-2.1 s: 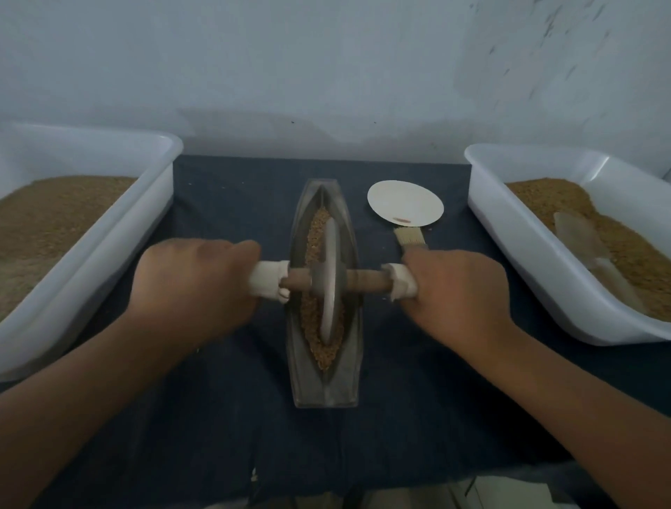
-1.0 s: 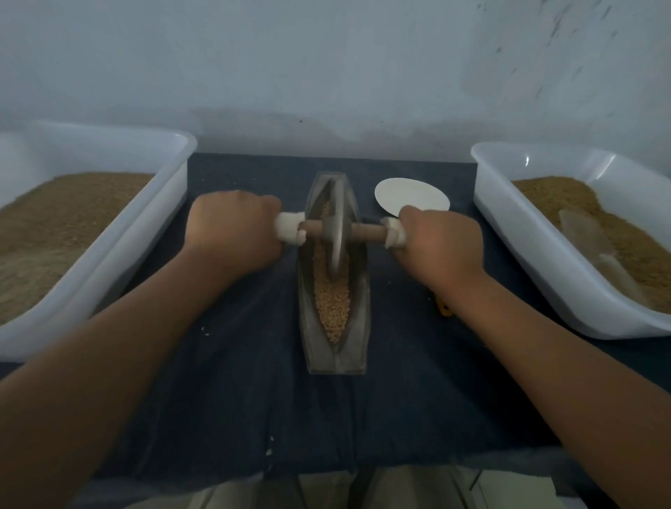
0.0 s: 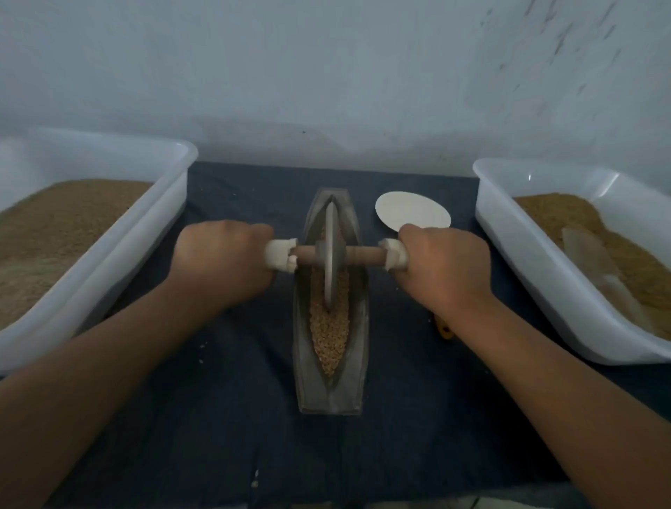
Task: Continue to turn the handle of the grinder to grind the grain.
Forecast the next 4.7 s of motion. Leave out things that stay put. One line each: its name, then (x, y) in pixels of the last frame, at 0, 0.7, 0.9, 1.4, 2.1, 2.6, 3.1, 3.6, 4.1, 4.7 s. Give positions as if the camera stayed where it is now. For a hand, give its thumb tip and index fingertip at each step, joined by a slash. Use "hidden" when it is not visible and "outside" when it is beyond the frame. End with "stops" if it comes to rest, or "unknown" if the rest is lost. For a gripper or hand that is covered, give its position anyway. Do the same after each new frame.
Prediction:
metal grinding wheel with wooden handles: (331, 255) (325, 241) (325, 239) (330, 230) (334, 231) (335, 228) (329, 274) (339, 280) (331, 236) (333, 229)
left hand: (265, 262)/(250, 259) (270, 249)/(257, 249) (271, 247)/(255, 253) (275, 235)/(261, 233) (283, 236)/(264, 231) (276, 228)/(263, 224) (267, 281)/(247, 279) (258, 283)/(246, 276) (279, 237)/(257, 240) (280, 229)/(263, 232)
right hand: (391, 253)/(418, 260) (392, 243)/(414, 246) (396, 233)/(413, 240) (394, 233)/(412, 239) (396, 230)/(414, 245) (396, 232)/(415, 240) (397, 279)/(426, 282) (400, 284)/(424, 286) (387, 227)/(412, 250) (396, 221)/(412, 241)

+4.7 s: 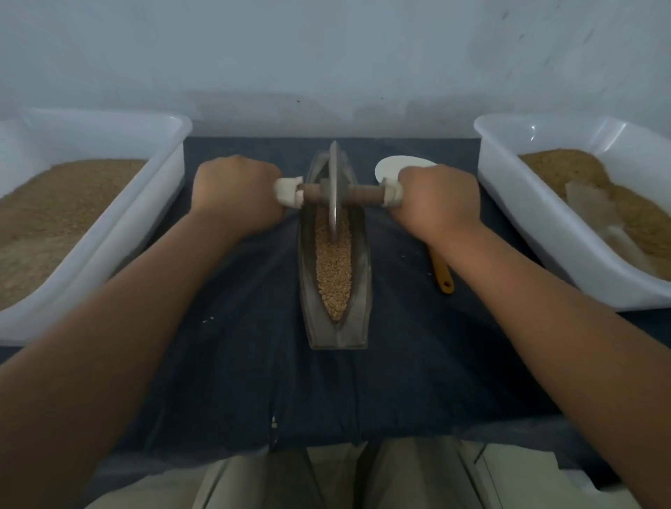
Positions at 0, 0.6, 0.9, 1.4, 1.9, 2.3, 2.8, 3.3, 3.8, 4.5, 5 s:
metal grinding wheel with wooden handles: (333, 193) (335, 185) (336, 251) (330, 218) (336, 187) (335, 228) (337, 245) (330, 216) (337, 187) (337, 190) (334, 185)
left hand: (280, 197)/(263, 201) (284, 191)/(264, 193) (263, 263)/(241, 261) (275, 228)/(253, 231) (281, 195)/(265, 194) (271, 237)/(253, 237) (270, 254)/(248, 251) (275, 228)/(259, 229) (289, 192)/(267, 192) (282, 202)/(267, 199) (280, 199)/(268, 195)
right hand: (397, 181)/(413, 201) (391, 173)/(408, 195) (401, 246)/(431, 251) (394, 210)/(421, 224) (393, 180)/(411, 198) (394, 216)/(421, 230) (408, 246)/(428, 253) (398, 222)/(411, 223) (395, 184)/(409, 194) (402, 194)/(410, 201) (395, 185)/(406, 195)

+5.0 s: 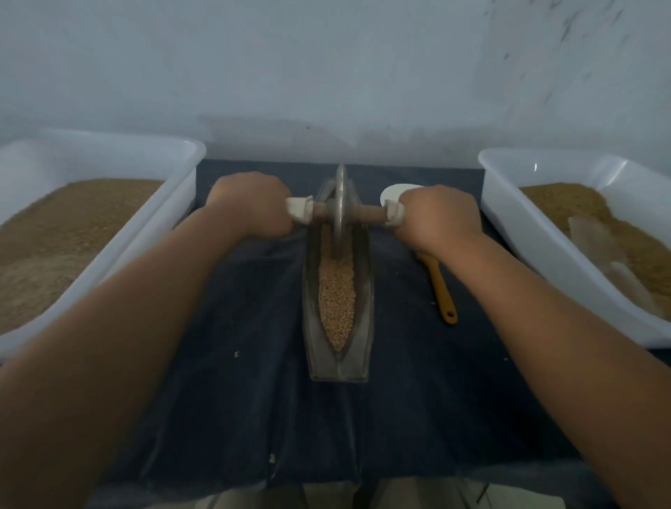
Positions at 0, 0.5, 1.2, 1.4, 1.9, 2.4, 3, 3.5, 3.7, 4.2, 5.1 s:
metal grinding wheel with wooden handles: (341, 212) (339, 248) (341, 222) (344, 223) (342, 212) (341, 231) (337, 243) (339, 279) (338, 232) (340, 267) (336, 220)
left hand: (287, 224)/(276, 220) (276, 267)/(264, 261) (283, 233)/(272, 228) (287, 230)/(275, 226) (293, 223)/(276, 219) (282, 245)/(272, 240) (275, 261)/(264, 258) (266, 294)/(254, 288) (283, 246)/(267, 244) (272, 277)/(260, 274) (284, 233)/(271, 231)
right hand: (400, 214)/(411, 224) (406, 257)/(422, 261) (403, 227)/(413, 234) (401, 233)/(413, 242) (397, 211)/(410, 225) (401, 235)/(416, 241) (403, 240)/(424, 251) (415, 281)/(440, 288) (400, 232)/(419, 241) (409, 270)/(431, 280) (403, 221)/(414, 227)

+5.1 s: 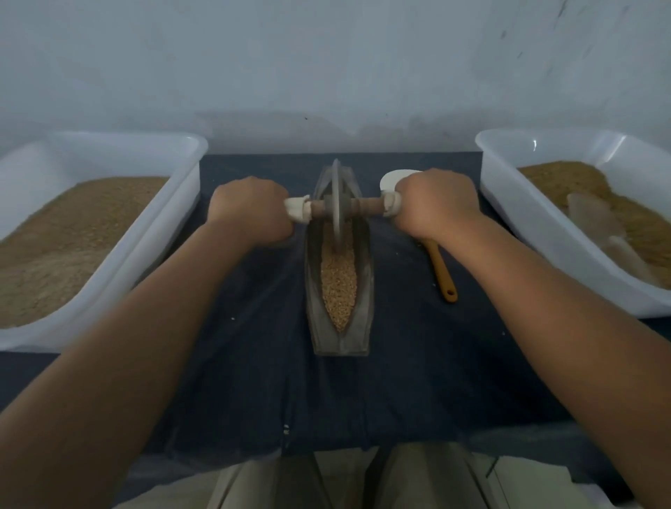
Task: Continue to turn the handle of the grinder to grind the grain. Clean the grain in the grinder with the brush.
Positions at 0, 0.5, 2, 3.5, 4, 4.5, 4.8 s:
metal grinding wheel with wooden handles: (337, 207) (341, 209) (342, 237) (331, 251) (327, 241) (323, 235) (322, 236)
orange-handled brush: (436, 260) (436, 260) (436, 260) (438, 254) (414, 163) (365, 187) (375, 186)
left hand: (287, 222)/(275, 221) (290, 218)/(281, 215) (281, 248)/(266, 245) (281, 263)/(264, 272) (286, 257)/(274, 263) stops
right hand: (403, 205)/(413, 210) (400, 214)/(412, 220) (405, 243)/(423, 249) (430, 260)/(444, 279) (420, 184)/(429, 176) (355, 203)/(364, 198) unknown

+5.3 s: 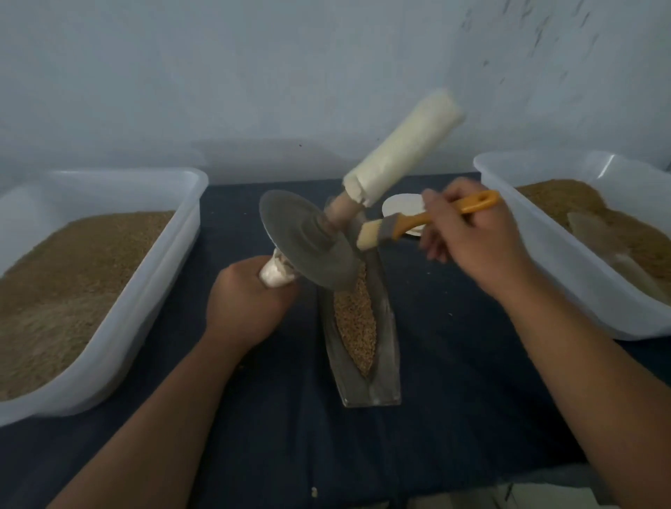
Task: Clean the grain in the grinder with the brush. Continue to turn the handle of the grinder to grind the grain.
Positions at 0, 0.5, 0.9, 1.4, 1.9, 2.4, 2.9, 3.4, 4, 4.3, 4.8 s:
metal grinding wheel with wooden handles: (313, 235) (310, 231) (316, 230) (316, 230) (317, 228) (323, 238) (342, 265) (350, 264) (354, 268) (348, 247) (350, 233)
orange-handled brush: (419, 218) (394, 263) (391, 267) (383, 290) (424, 279) (494, 277) (525, 342) stops
left hand: (297, 281)/(287, 285) (287, 282)/(285, 282) (290, 283)/(284, 282) (290, 282)/(285, 281) (289, 279)/(281, 281) (290, 276)/(279, 289) (292, 287)/(284, 296) (297, 282)/(278, 281) (294, 290)/(280, 287) (295, 266)/(281, 264) (299, 244)/(284, 243)
right hand: (427, 189)/(429, 213) (394, 227)/(406, 250) (389, 222)/(404, 246) (368, 246)/(387, 267) (436, 240)/(445, 257) (498, 294)/(485, 276) (476, 277)/(468, 220) (402, 261)/(422, 262) (405, 264)/(429, 267) (397, 238)/(419, 249) (392, 219)/(415, 235)

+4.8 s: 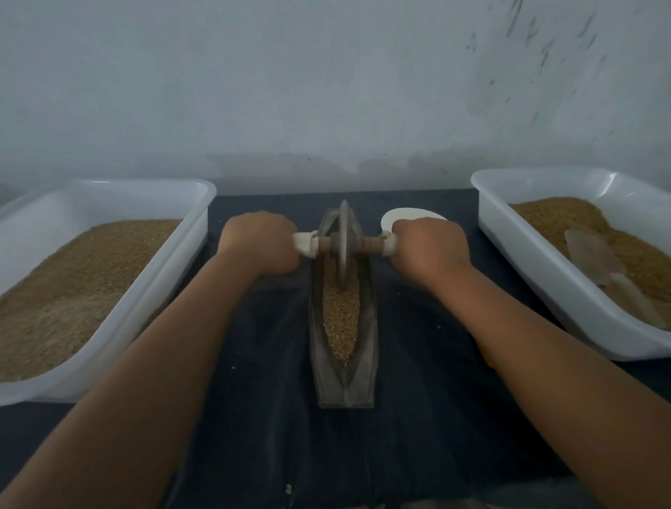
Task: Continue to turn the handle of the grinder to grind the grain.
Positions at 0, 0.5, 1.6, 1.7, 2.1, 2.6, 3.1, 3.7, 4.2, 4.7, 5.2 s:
metal grinding wheel with wooden handles: (344, 245) (345, 269) (350, 299) (344, 297) (338, 258) (342, 239) (347, 268) (350, 286) (351, 281) (344, 243) (340, 244)
left hand: (296, 254)/(281, 253) (287, 279)/(277, 278) (282, 309)/(271, 306) (283, 308)/(271, 307) (287, 275)/(276, 277) (297, 251)/(278, 252) (287, 283)/(276, 279) (280, 302)/(268, 296) (283, 295)/(268, 292) (295, 255)/(279, 255) (296, 256)/(277, 255)
right hand: (385, 232)/(408, 249) (392, 259)/(415, 270) (406, 291)/(433, 303) (407, 290)/(434, 302) (391, 240)/(414, 251) (386, 230)/(405, 243) (395, 262)/(420, 275) (402, 284)/(430, 298) (400, 279)/(425, 289) (392, 238)/(409, 248) (390, 235)/(412, 247)

